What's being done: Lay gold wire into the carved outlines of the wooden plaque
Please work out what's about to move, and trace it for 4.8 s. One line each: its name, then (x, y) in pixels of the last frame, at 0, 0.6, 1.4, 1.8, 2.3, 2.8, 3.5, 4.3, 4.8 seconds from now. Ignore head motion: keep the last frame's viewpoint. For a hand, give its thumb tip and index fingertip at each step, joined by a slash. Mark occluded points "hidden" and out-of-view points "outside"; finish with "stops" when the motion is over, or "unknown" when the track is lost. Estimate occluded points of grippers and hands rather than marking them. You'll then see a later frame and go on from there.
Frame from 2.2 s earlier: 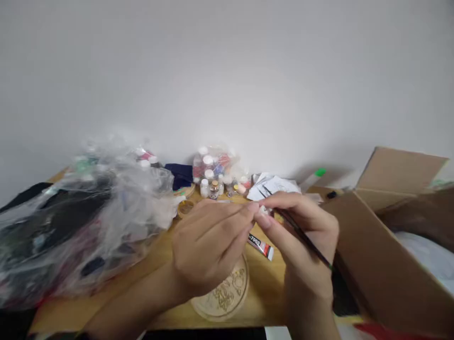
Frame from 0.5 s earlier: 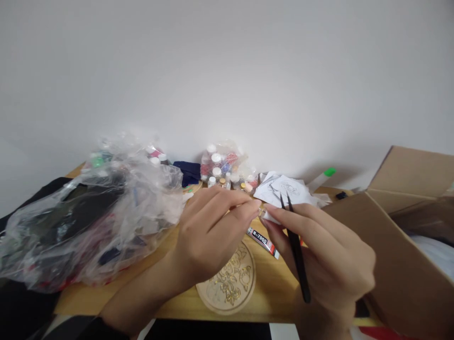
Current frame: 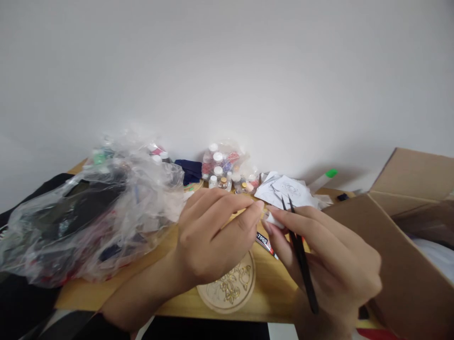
black tweezers: (300, 255) (305, 250) (306, 254) (319, 259) (321, 256) (323, 245) (303, 250) (320, 255) (322, 251)
left hand: (254, 210)/(267, 213) (253, 216)/(269, 213) (250, 213)/(268, 214) (258, 215)/(268, 216) (253, 222)/(266, 214) (257, 221)/(268, 210) (254, 212)/(260, 215) (259, 217)/(272, 215) (257, 219)/(268, 226)
right hand: (269, 225)/(270, 218) (271, 225)/(269, 226) (273, 217)/(271, 226) (273, 222)/(272, 238) (273, 222)/(272, 241) (280, 219)/(273, 244) (263, 231)/(260, 225) (279, 225)/(269, 243) unknown

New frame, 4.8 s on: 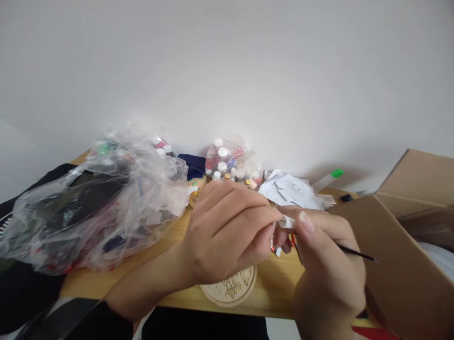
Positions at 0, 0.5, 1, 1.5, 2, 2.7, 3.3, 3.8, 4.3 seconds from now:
black tweezers: (339, 252) (340, 248) (339, 253) (346, 254) (348, 255) (343, 258) (322, 253) (323, 266) (327, 268)
left hand: (268, 215)/(280, 223) (264, 216)/(281, 224) (271, 215)/(280, 221) (269, 216)/(279, 221) (267, 214)/(277, 218) (261, 209)/(271, 212) (260, 212)/(272, 210) (261, 215)/(270, 209) (270, 217)/(272, 217)

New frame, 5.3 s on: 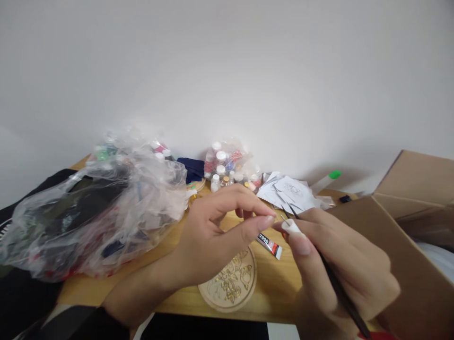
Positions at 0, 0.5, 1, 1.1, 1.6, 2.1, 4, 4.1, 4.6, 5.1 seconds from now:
black tweezers: (330, 274) (319, 270) (326, 274) (328, 275) (337, 270) (332, 269) (340, 269) (341, 270) (357, 266) (355, 265)
small white glue cap: (292, 229) (287, 234) (285, 234) (284, 234) (287, 230) (285, 231) (288, 233) (288, 234) (302, 230) (299, 229)
left hand: (272, 217)/(277, 223) (275, 222)/(279, 229) (272, 224)/(278, 234) (271, 225)/(277, 234) (276, 224)/(284, 228) (276, 225)/(282, 231) (267, 226)/(279, 225) (264, 227)/(276, 226) (258, 209)/(269, 213) (261, 205)/(267, 204)

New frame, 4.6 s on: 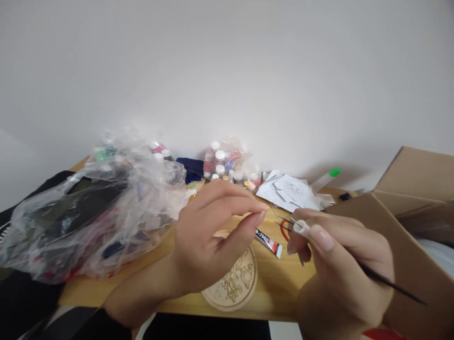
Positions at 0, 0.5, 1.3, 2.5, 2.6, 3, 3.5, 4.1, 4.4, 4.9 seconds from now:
black tweezers: (357, 263) (356, 263) hidden (306, 216) (272, 199) (246, 209) (280, 254) (264, 264) stops
small white glue cap: (302, 229) (299, 227) hidden (268, 188) (251, 191) (237, 204) (241, 202) stops
B-7000 glue tube: (265, 239) (265, 239) (265, 239) (265, 239) (265, 239) (265, 239) (265, 239) (284, 266) (265, 249) (266, 237)
left hand: (257, 208)/(268, 212) (260, 203)/(266, 202) (263, 208)/(273, 204) outside outside outside outside unknown

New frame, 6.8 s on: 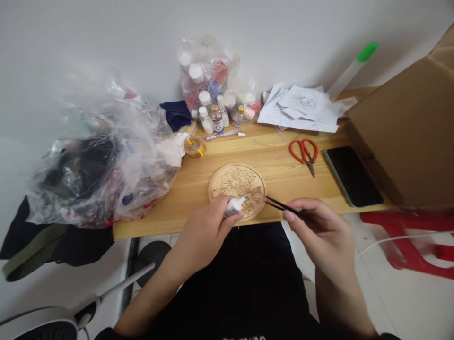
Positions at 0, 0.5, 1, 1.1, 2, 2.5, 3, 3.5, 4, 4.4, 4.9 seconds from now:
black tweezers: (291, 211) (301, 202) (285, 211) (285, 212) (296, 209) (285, 214) (403, 254) (392, 257) (379, 234) (269, 138) (256, 148)
B-7000 glue tube: (231, 208) (240, 217) (243, 224) (243, 224) (244, 227) (245, 229) (235, 223) (231, 225) (215, 198) (223, 163) (219, 163)
left hand: (238, 214)/(237, 213) (243, 218)/(240, 213) (245, 220)/(244, 215) (245, 221)/(245, 216) (247, 224)/(247, 218) (247, 224)/(248, 217) (239, 220)/(242, 213) (236, 224)/(242, 218) (223, 194)/(219, 192) (223, 160)/(225, 155) (230, 160)/(225, 156)
right hand: (286, 212)/(287, 206) (305, 210)/(303, 204) (266, 226)/(266, 218) (266, 225)/(267, 220) (282, 220)/(285, 224) (275, 229)/(277, 234) (373, 246)/(385, 257) (364, 257)/(376, 262) (402, 232)/(366, 233) (266, 137)/(264, 134) (253, 151)/(250, 144)

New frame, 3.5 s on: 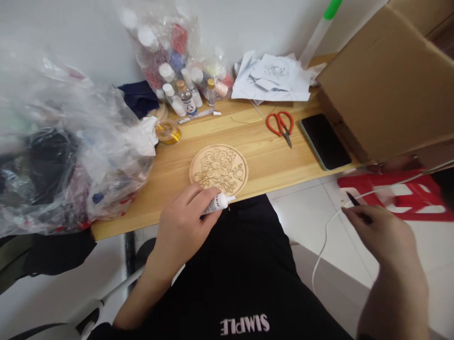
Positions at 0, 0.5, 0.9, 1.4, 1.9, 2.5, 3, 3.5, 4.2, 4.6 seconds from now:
black tweezers: (359, 208) (346, 188) (241, 111) (233, 127) (231, 127) hidden hidden hidden (231, 128) (231, 128)
B-7000 glue tube: (214, 204) (195, 179) (201, 144) (197, 141) (184, 142) (240, 113) (247, 109) (242, 112) (256, 108) (268, 148)
left hand: (216, 201)/(221, 194) (201, 175)/(197, 174) (200, 143)/(201, 137) (206, 141)/(201, 137) (189, 125)/(187, 131) (228, 125)/(231, 120) (233, 179)/(238, 170) (232, 176)/(238, 173) (233, 176)/(236, 177) (234, 175)/(232, 179)
right hand: (337, 212)/(346, 214) (362, 180)/(335, 188) (235, 107)/(234, 105) (229, 129)/(225, 122) (217, 135)/(212, 132) (236, 104)/(221, 98) (239, 92)/(231, 109) (239, 95)/(230, 111) (256, 90)/(244, 112) (255, 146)/(254, 155)

